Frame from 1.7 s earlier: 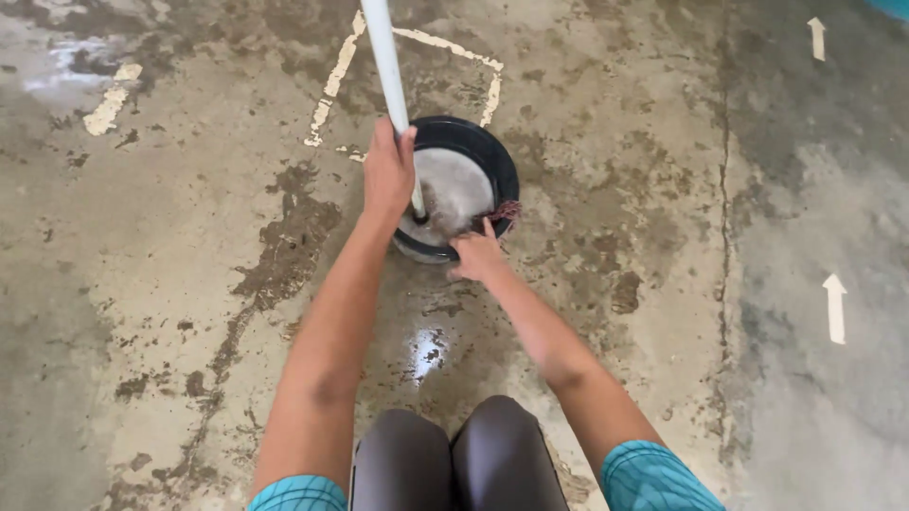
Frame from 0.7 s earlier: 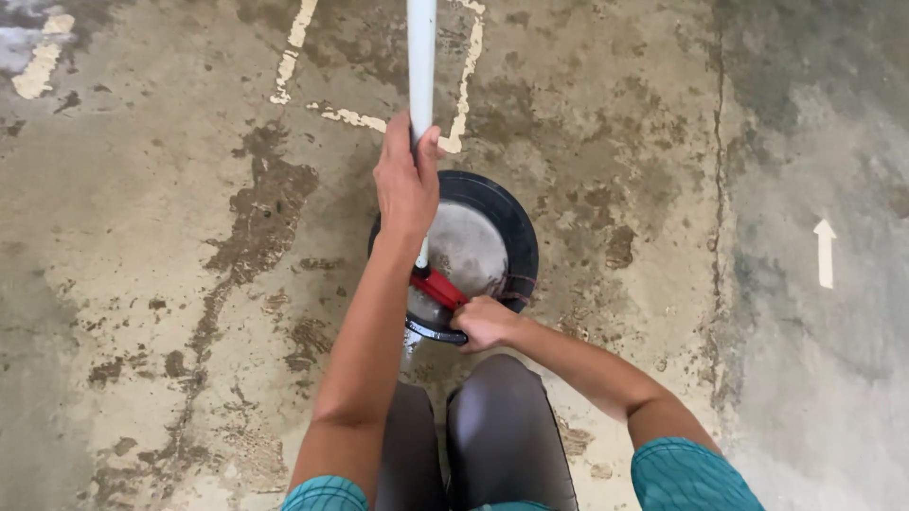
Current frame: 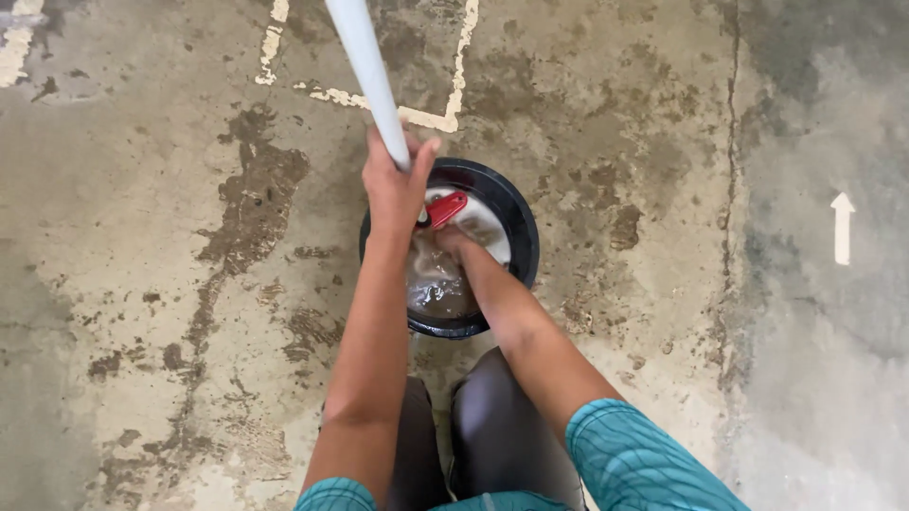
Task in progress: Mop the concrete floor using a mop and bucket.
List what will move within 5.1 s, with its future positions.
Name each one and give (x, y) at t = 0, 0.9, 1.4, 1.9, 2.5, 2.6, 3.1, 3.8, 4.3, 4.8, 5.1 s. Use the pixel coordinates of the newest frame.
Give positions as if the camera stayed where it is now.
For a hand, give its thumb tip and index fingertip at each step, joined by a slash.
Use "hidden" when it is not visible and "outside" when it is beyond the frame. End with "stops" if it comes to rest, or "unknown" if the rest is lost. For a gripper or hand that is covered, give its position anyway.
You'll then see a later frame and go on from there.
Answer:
string mop with white handle and red head: (395, 145) (323, 187) (325, 160) (332, 154) (350, 167) (349, 148) (390, 121) (340, 134) (379, 154) (377, 151) (363, 154)
left hand: (427, 139)/(400, 126) (288, 127)/(299, 149) (346, 130)/(351, 145) (354, 129)/(356, 145) (316, 107)/(328, 122) (315, 77)/(328, 97) (419, 95)/(412, 115) (367, 111)/(373, 127) (401, 135)/(398, 149) (398, 130)/(399, 147) (379, 123)/(385, 148)
right hand: (422, 228)/(429, 228) (488, 198)/(491, 192) (450, 199)/(446, 193) (454, 223)/(448, 201) (470, 167)/(454, 145) (467, 169)/(452, 156) (459, 203)/(446, 161) (434, 203)/(448, 174) (446, 199)/(448, 185) (424, 245)/(428, 202) (439, 203)/(437, 194)

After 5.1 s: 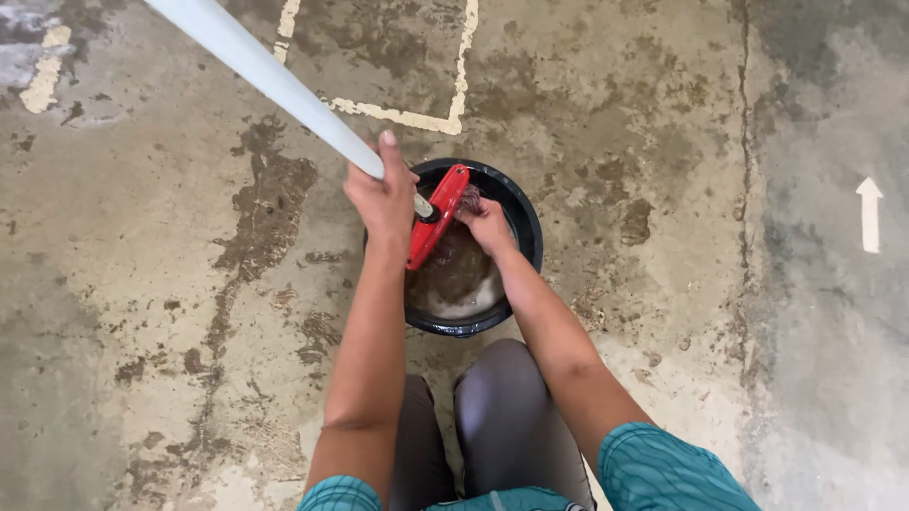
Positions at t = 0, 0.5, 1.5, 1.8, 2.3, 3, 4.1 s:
string mop with white handle and red head: (374, 166) (388, 184) (391, 157) (372, 149) (352, 154) (367, 139) outside
left hand: (387, 135)/(394, 159) (400, 163)/(403, 174) (288, 50)/(329, 84) (278, 61)/(314, 94) (311, 86)/(333, 115) (327, 62)/(347, 91) (725, 192)/(709, 146)
right hand: (452, 211)/(450, 202) (457, 252)/(456, 224) (459, 190)/(440, 198) (452, 193)/(439, 195) (414, 215)/(429, 194) (430, 237)/(431, 229) unknown

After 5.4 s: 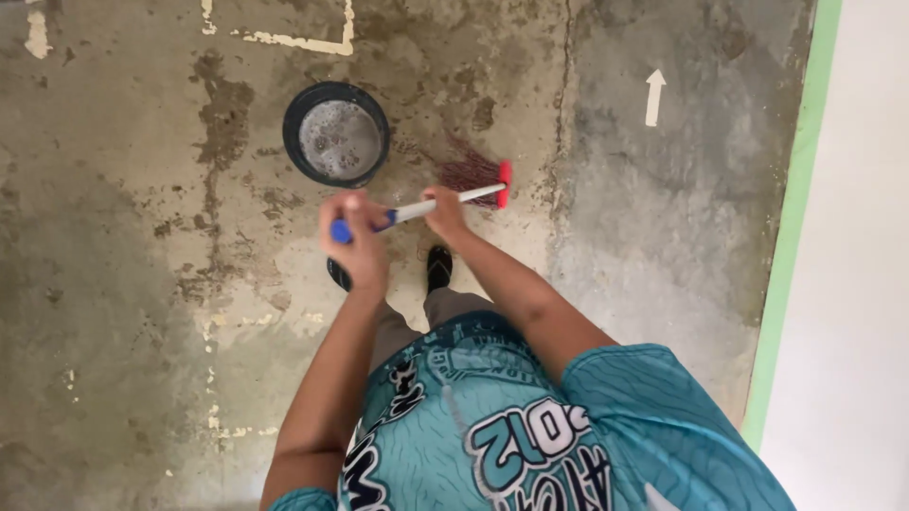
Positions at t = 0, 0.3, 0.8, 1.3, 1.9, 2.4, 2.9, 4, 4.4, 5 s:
string mop with white handle and red head: (429, 207) (375, 196) (475, 208) (429, 188) (428, 161) (545, 235) (447, 215) (315, 261) (473, 253) (347, 245)
left hand: (339, 201)/(350, 197) (165, 198)/(173, 180) (386, 190)/(384, 175) (288, 161)/(294, 159) (325, 130)/(326, 115) (490, 198)/(482, 182) (337, 174)/(328, 173) (124, 279)/(133, 289) (390, 254)/(390, 263) (193, 259)/(202, 273)
right hand: (422, 207)/(416, 201) (352, 209)/(343, 194) (459, 215)/(458, 193) (419, 196)/(416, 188) (399, 170)/(403, 168) (510, 232)/(507, 223) (418, 226)/(415, 218) (290, 268)/(287, 259) (453, 247)/(451, 241) (323, 252)/(319, 250)

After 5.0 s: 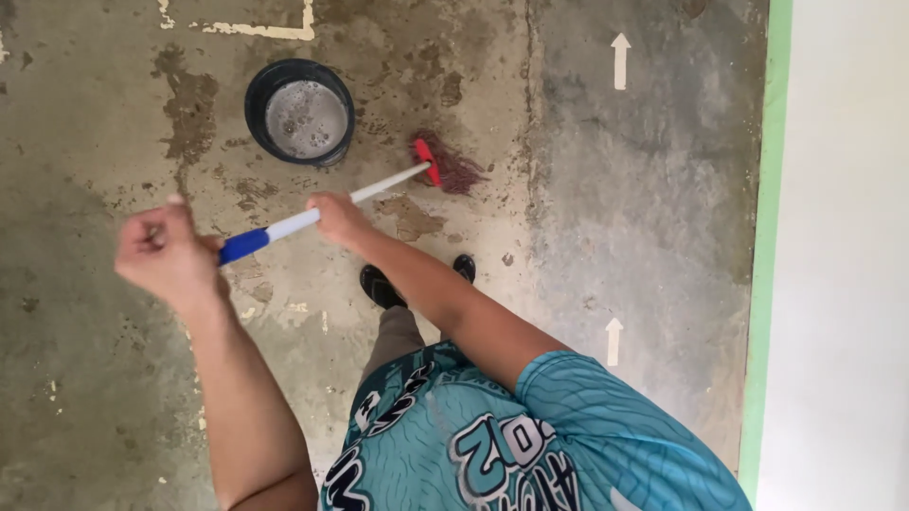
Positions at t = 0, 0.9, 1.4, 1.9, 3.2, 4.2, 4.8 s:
string mop with white handle and red head: (341, 203) (343, 195) (511, 209) (352, 207) (442, 199) (470, 197) (519, 208)
left hand: (178, 202)/(188, 217) (188, 162)/(197, 176) (448, 180)/(441, 190) (211, 184)/(220, 205) (333, 137)/(337, 149) (382, 140)/(381, 160) (466, 172)/(460, 182)
right hand: (317, 222)/(312, 220) (323, 208)/(315, 200) (483, 212)/(487, 201) (327, 221)/(327, 213) (410, 208)/(410, 203) (429, 211)/(424, 202) (473, 214)/(473, 206)

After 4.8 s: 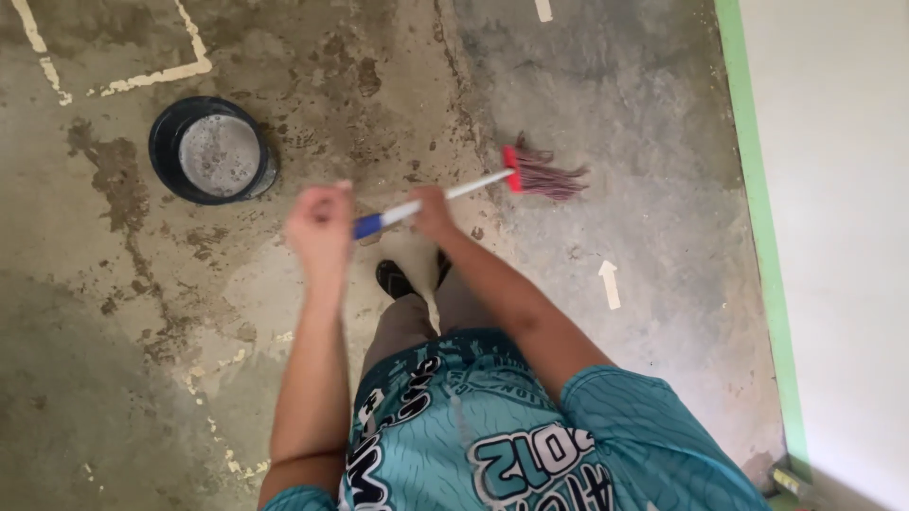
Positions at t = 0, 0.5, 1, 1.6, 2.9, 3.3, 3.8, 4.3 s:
string mop with white handle and red head: (440, 197) (452, 199) (575, 182) (567, 167) (617, 208) (484, 201) (538, 180) (660, 183)
left hand: (343, 190)/(342, 201) (338, 169)/(342, 191) (522, 166)/(521, 173) (515, 112)/(515, 130) (578, 199)/(571, 207) (406, 196)/(408, 217) (472, 121)/(473, 149) (633, 158)/(627, 167)
right hand: (411, 210)/(407, 202) (427, 212)/(419, 202) (521, 196)/(520, 190) (518, 181)/(510, 169) (569, 221)/(567, 207) (426, 224)/(415, 205) (483, 191)/(478, 179) (598, 197)/(604, 176)

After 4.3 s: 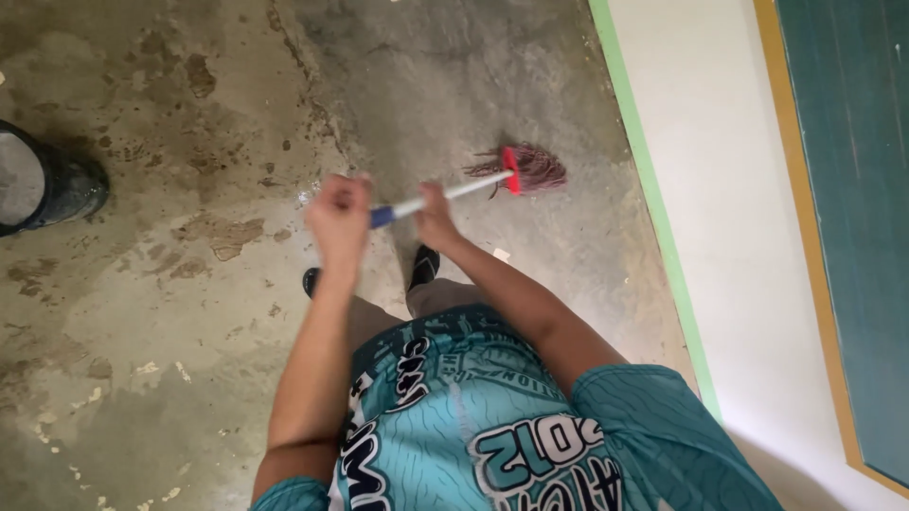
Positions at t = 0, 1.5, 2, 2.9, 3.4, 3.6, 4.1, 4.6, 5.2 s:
string mop with white handle and red head: (446, 196) (430, 180) (530, 221) (517, 186) (462, 203) (479, 208) (591, 230) (551, 217) (512, 218)
left hand: (358, 181)/(358, 191) (332, 137)/(337, 160) (483, 205)/(472, 220) (461, 135)/(454, 154) (374, 159)/(375, 185) (403, 145)/(403, 174) (558, 193)/(557, 208) (521, 165)/(520, 193) (451, 198)/(454, 220)
right hand: (413, 210)/(414, 188) (398, 193)/(391, 176) (493, 235)/(500, 211) (475, 188)/(480, 172) (409, 207)/(405, 189) (423, 211)/(413, 192) (535, 230)/(522, 213) (487, 221)/(484, 202) (455, 237)/(440, 220)

